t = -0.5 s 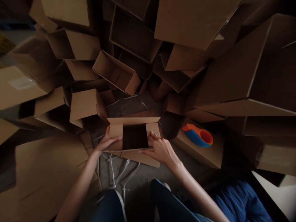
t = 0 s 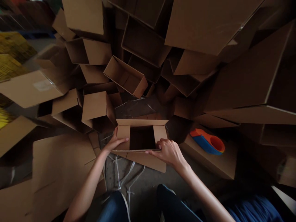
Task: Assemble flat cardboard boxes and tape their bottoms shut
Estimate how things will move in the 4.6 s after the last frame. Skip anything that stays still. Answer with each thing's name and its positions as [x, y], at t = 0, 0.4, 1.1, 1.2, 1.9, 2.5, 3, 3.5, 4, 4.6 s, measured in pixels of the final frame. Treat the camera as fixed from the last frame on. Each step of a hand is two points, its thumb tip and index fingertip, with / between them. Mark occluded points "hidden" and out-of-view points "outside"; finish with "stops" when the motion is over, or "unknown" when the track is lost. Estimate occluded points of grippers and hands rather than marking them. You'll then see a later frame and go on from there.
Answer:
small cardboard box: [142, 137] [141, 136] [140, 137] [140, 136] [141, 137] [143, 140] [142, 140] [141, 141] [141, 145] [141, 143]
blue and orange tape dispenser: [208, 142] [208, 142] [208, 142] [208, 142] [208, 142] [208, 142] [208, 142] [208, 142] [208, 142] [201, 135]
left hand: [128, 138]/[121, 124] [127, 137]/[122, 124] [122, 139]/[120, 124] [124, 139]/[120, 124] [125, 139]/[122, 126] [124, 142]/[123, 129] [122, 140]/[124, 129] [121, 138]/[122, 127] [121, 137]/[119, 126] [123, 137]/[120, 125]
right hand: [147, 150]/[159, 151] [145, 145]/[159, 149] [144, 139]/[151, 136] [144, 137]/[150, 132] [139, 153]/[138, 125] [143, 152]/[140, 135] [143, 143]/[139, 139] [144, 141]/[139, 137] [173, 138]/[165, 131] [206, 135]/[205, 135]

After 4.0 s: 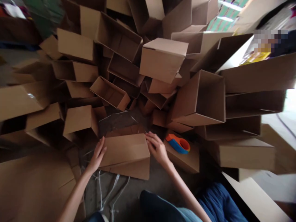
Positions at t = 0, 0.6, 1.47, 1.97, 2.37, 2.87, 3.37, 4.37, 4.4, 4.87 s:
blue and orange tape dispenser: [178, 144] [172, 138] [110, 146] [112, 147] [126, 140] [123, 142] [121, 143] [120, 144] stops
left hand: [107, 146]/[105, 136] [109, 146]/[106, 135] [93, 143]/[98, 142] [92, 144]/[96, 152] [104, 145]/[107, 153] [104, 142]/[107, 153] [106, 142]/[106, 155] [107, 145]/[103, 155] [107, 145]/[103, 155] [106, 146]/[99, 156]
right hand: [151, 141]/[145, 136] [175, 137]/[175, 138] [113, 138]/[117, 142] [116, 138]/[121, 142] [129, 130]/[128, 137] [123, 134]/[129, 139] [122, 134]/[129, 140] [121, 136]/[127, 141] stops

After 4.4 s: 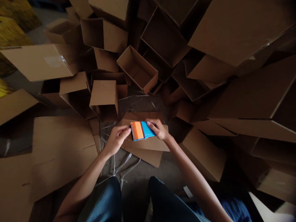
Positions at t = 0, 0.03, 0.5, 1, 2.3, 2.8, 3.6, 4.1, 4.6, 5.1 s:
blue and orange tape dispenser: [143, 130] [143, 130] [142, 130] [142, 131] [142, 130] [142, 130] [137, 130] [137, 130] [141, 130] [153, 132]
left hand: [131, 128]/[125, 137] [131, 128]/[125, 137] [129, 129]/[122, 137] [129, 134]/[122, 139] [118, 126]/[119, 138] [127, 131]/[124, 141] [123, 125]/[117, 133] [122, 125]/[117, 132] [119, 123]/[113, 131] [106, 122]/[101, 129]
right hand: [146, 122]/[151, 129] [146, 122]/[151, 129] [146, 122]/[151, 129] [145, 122]/[151, 129] [146, 122]/[151, 128] [146, 122]/[151, 128] [137, 139]/[143, 128] [141, 139]/[144, 128] [145, 139]/[148, 129] [154, 142]/[157, 130]

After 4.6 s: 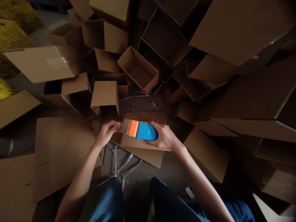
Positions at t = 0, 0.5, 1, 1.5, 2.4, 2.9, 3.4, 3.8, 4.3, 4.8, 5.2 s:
blue and orange tape dispenser: [142, 131] [154, 133] [151, 132] [150, 131] [149, 131] stops
left hand: [120, 124]/[114, 132] [107, 123]/[102, 130] [111, 126]/[108, 133] [113, 129]/[107, 134] [120, 131]/[118, 135] [123, 133]/[122, 135] [122, 133]/[122, 133] [122, 133]/[122, 136] [120, 122]/[121, 117] [122, 122]/[124, 117] unknown
right hand: [147, 140]/[149, 130] [155, 143]/[158, 131] [153, 141]/[156, 130] [151, 140]/[155, 131] stops

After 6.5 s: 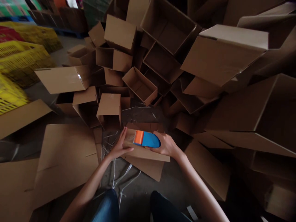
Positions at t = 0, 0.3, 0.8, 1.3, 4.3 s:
left hand: [134, 148]/[127, 127] [133, 148]/[127, 127] [132, 147]/[127, 128] [132, 147]/[127, 128] [137, 138]/[132, 133]
right hand: [148, 148]/[153, 139] [149, 147]/[153, 139] [151, 148]/[153, 138] [156, 149]/[156, 136] unknown

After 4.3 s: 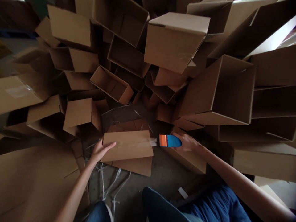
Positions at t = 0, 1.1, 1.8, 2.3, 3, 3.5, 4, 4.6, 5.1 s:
blue and orange tape dispenser: hidden [159, 143] [156, 149] [182, 148] stops
left hand: [115, 142]/[111, 137] [115, 142]/[113, 135] [115, 144]/[114, 138] [114, 143]/[112, 138] [117, 142]/[108, 132] [117, 142]/[109, 134] [110, 140]/[107, 135] [108, 142]/[109, 141] [106, 142]/[108, 141]

